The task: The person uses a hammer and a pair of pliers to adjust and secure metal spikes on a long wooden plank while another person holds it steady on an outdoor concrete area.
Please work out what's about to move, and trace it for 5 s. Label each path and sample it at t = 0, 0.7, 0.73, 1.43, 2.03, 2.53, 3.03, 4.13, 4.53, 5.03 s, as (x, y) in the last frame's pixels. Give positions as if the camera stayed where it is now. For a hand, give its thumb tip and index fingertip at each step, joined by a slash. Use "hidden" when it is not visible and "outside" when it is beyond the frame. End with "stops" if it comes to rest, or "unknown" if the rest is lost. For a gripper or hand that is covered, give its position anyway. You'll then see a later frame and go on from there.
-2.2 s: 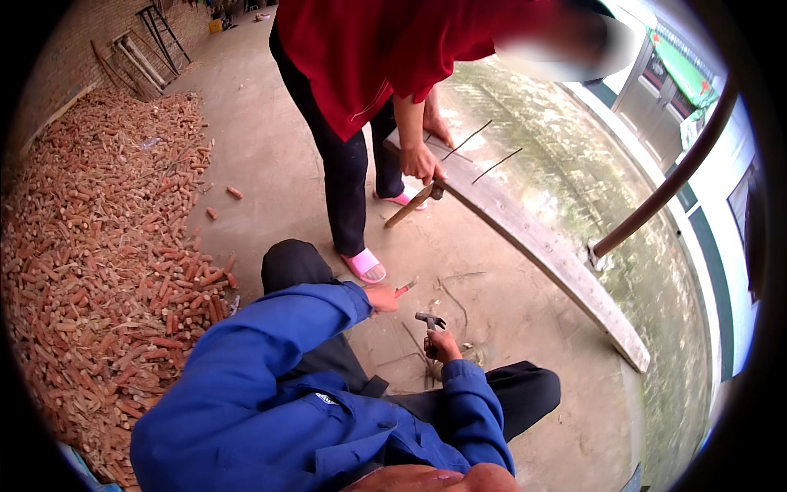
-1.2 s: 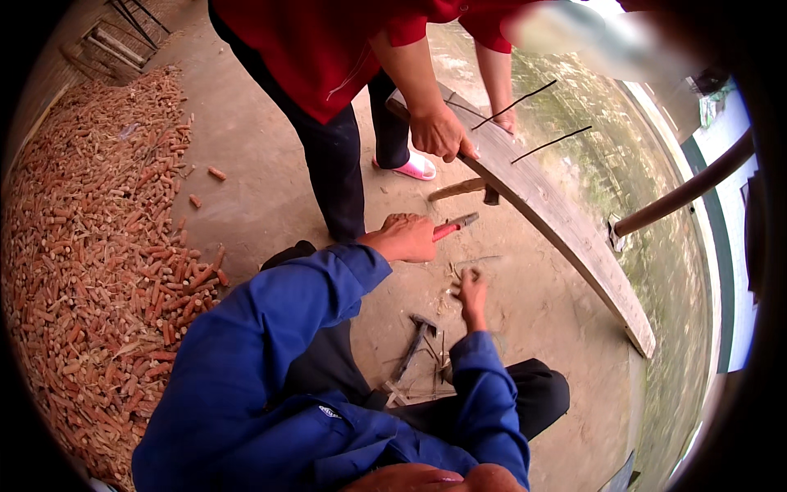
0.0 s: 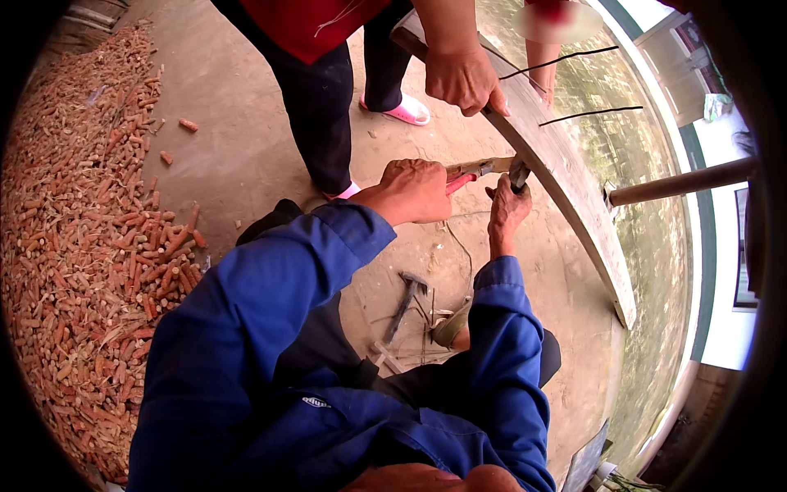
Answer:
black claw hammer: (402, 305) (402, 305) (402, 305) (402, 305) (402, 305) (402, 305) (402, 305) (400, 302) (405, 296) (548, 293)
red-handled pliers: (461, 178) (465, 175) (465, 175) (468, 173) (450, 194) (478, 227) (502, 165) (512, 166) (502, 174) (447, 226)
wooden-handled hammer: (489, 166) (494, 171) (494, 171) (493, 175) (482, 177) (481, 179) (485, 179) stops
right hand: (506, 173)/(505, 179) (507, 180)/(506, 185) (507, 180)/(506, 185) (501, 178)/(501, 187) (495, 179)/(493, 192) (490, 179)/(492, 185) (500, 176)/(494, 189) (383, 307)/(392, 310) (394, 292)/(393, 302) (522, 284)/(518, 285)

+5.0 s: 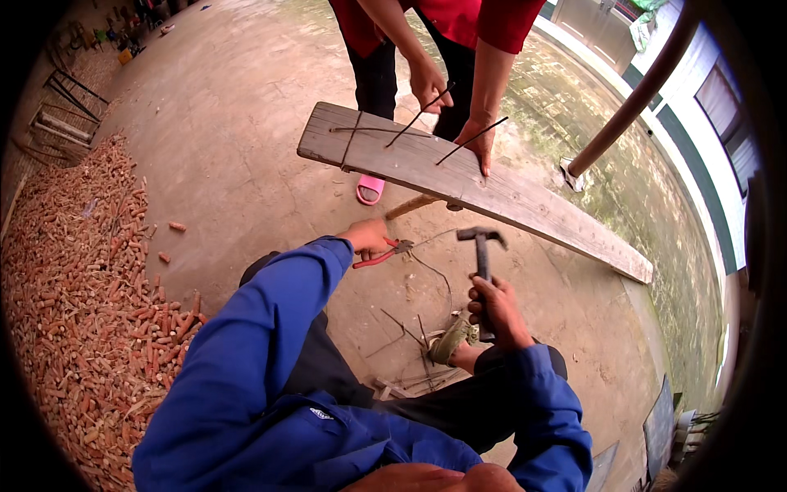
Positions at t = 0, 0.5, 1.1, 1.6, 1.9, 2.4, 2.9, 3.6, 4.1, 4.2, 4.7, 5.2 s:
black claw hammer: (483, 271) (519, 234) (521, 240) (574, 185) (558, 163) (557, 154) (627, 135) (613, 117) (521, 117) (524, 125) (566, 83) (622, 107)
red-handled pliers: (387, 251) (408, 282) (406, 296) stops
left hand: (373, 249)/(376, 252) (404, 278)/(400, 279) (477, 115)/(469, 135) (475, 137)/(471, 151) (483, 139)/(479, 159) (488, 137)/(473, 160) (490, 137)/(474, 162) (472, 124)/(457, 150) (466, 116)/(457, 141) (467, 117)/(458, 142) (463, 120)/(451, 145) (467, 122)/(453, 149)
right hand: (473, 277)/(472, 281) (504, 246)/(500, 248) (499, 253)/(501, 245) (533, 228)/(525, 233) (541, 218)/(540, 220) (553, 212)/(547, 216) (585, 208)/(573, 207) (589, 179)/(576, 188) (542, 174)/(535, 185) (539, 176)/(534, 190) (570, 159)/(559, 174) (573, 188)/(564, 184)

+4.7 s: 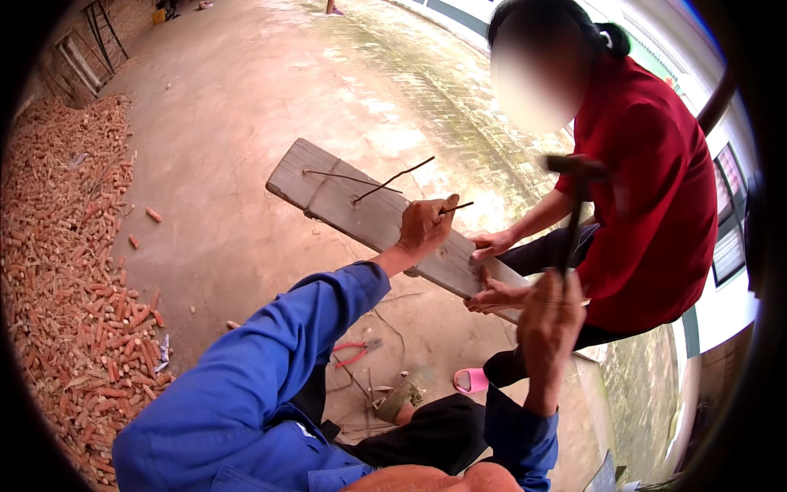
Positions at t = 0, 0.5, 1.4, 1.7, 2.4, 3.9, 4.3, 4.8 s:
black claw hammer: (572, 228) (615, 260) (521, 250) (516, 258) (514, 257) (536, 248) (559, 243) (508, 261)
right hand: (552, 273)/(537, 282) (547, 298)/(539, 291) (516, 288)/(511, 290) (512, 290)/(506, 295) (512, 293)/(509, 288) (519, 287)/(507, 296) (529, 289)/(516, 290) (507, 290)/(499, 291)

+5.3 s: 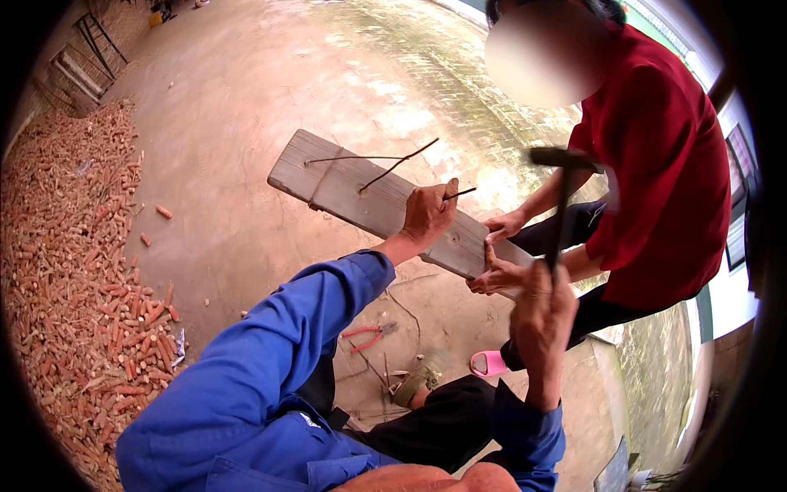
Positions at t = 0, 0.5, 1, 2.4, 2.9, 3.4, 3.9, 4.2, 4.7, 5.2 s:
black claw hammer: (558, 224) (518, 242) (553, 244) (493, 276) (511, 235) (525, 226) (584, 220) (496, 238) (489, 285) (463, 293)
left hand: (463, 183)/(447, 205) (465, 185)/(451, 208) (461, 186)/(448, 204) (393, 225)/(398, 219) (403, 224)/(405, 218) (401, 221)/(400, 211) (400, 223)/(399, 212) (401, 223)/(401, 212) (396, 224)/(402, 217) (393, 243)/(391, 250)
right hand: (536, 271)/(526, 272) (520, 274)/(513, 269) (525, 286)/(515, 287) (481, 309)/(467, 318) (508, 272)/(505, 272) (521, 268)/(518, 275) (558, 271)/(548, 278) (500, 273)/(500, 267) (477, 307)/(468, 319) (454, 305)/(447, 316)

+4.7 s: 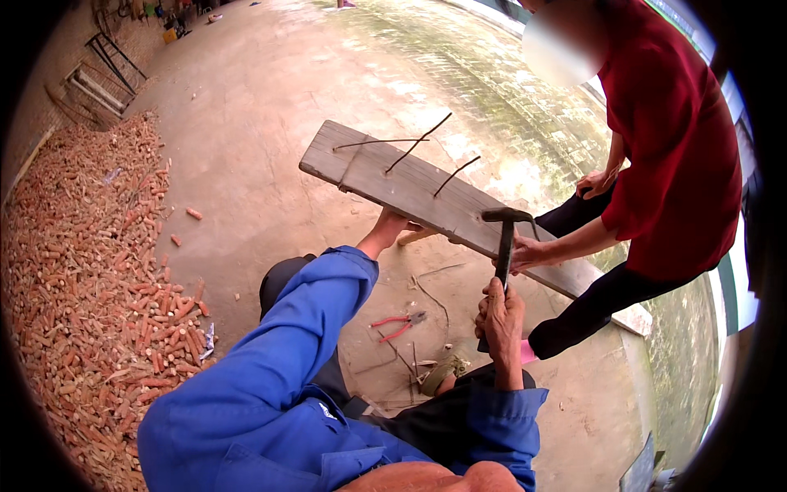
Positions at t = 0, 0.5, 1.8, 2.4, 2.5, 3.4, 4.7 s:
black claw hammer: (504, 257) (480, 268) (478, 269) (484, 273) (483, 272) (532, 225) (501, 167)
left hand: (413, 210)/(417, 203) (411, 228)/(410, 236) (400, 146)/(410, 163) (409, 145)/(421, 163) (411, 150)/(420, 164) (448, 136)/(430, 159) (442, 147)/(431, 160)
right hand: (494, 279)/(487, 293) (472, 281)/(466, 292) (467, 292)/(472, 303) (471, 296)/(478, 306) (471, 296)/(478, 306) (516, 269)/(508, 263) (503, 218)/(506, 237)

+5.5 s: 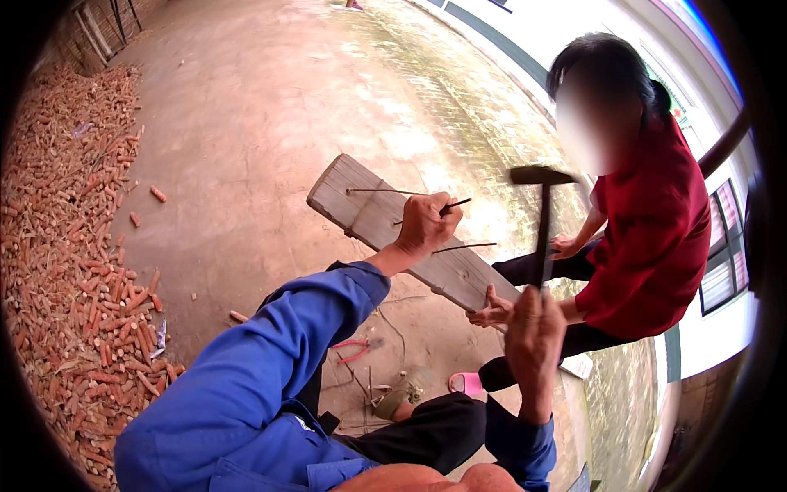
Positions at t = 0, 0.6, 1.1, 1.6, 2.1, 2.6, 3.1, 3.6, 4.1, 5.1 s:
black claw hammer: (544, 237) (510, 250) (542, 258) (483, 304) (423, 286) (441, 318) (420, 318) (409, 332) (434, 301) (439, 346)
left hand: (452, 205)/(441, 215) (456, 206)/(446, 213) (459, 206)/(448, 212) (340, 145)/(316, 143) (347, 156)/(339, 176) (343, 160)/(334, 184) (344, 162)/(337, 184) (345, 163)/(337, 183) (349, 165)/(342, 187) (337, 130)/(342, 150)
right hand: (529, 289)/(519, 307) (498, 300)/(497, 311) (521, 304)/(506, 316) (467, 336)/(456, 348) (420, 302)/(396, 312) (434, 321)/(411, 323) (409, 328)/(390, 337) (392, 353)/(379, 364) (421, 337)/(412, 345) (430, 369)/(417, 377)

